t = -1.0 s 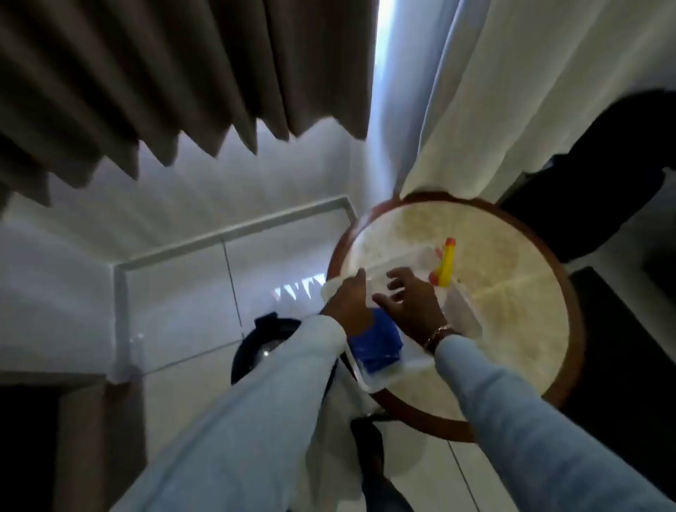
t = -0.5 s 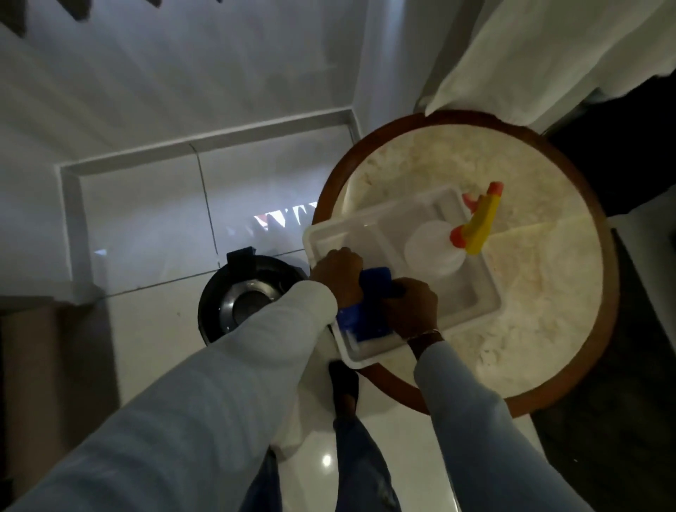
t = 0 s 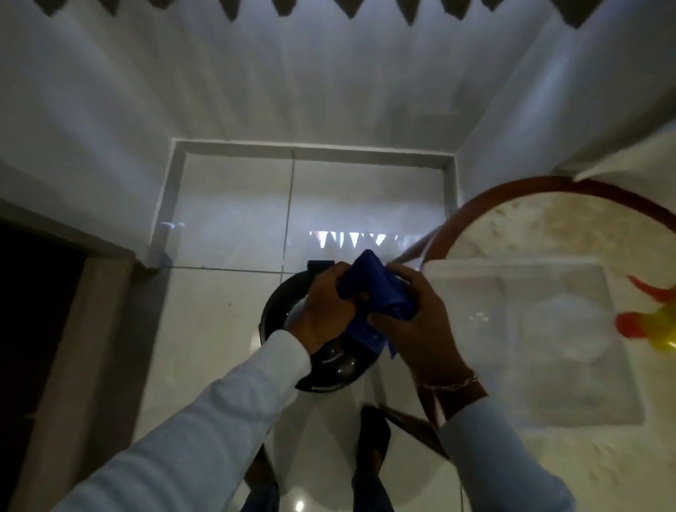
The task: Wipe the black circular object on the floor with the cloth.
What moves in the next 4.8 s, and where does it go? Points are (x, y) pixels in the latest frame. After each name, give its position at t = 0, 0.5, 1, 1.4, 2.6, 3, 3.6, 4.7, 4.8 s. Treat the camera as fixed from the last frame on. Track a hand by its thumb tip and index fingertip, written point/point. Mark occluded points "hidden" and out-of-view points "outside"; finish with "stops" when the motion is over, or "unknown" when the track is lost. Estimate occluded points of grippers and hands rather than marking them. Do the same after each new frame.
blue cloth: (375, 296) (327, 301) (335, 331) (332, 301) (319, 289) (333, 359) (298, 365) (290, 321) (285, 314)
left hand: (369, 290)/(369, 278) (312, 361)/(297, 294) (310, 362)/(297, 295) (310, 362)/(299, 295) (309, 362)/(298, 295) (309, 361)/(297, 296) (301, 319)/(299, 293) (305, 332)/(296, 306) (299, 321)/(288, 300)
right hand: (372, 316)/(384, 273) (326, 332)/(323, 306) (317, 350)/(328, 323) (314, 313)/(326, 289) (308, 298)/(318, 275) (319, 361)/(345, 346) (290, 365)/(315, 349) (331, 310)/(334, 290) (330, 310)/(334, 290)

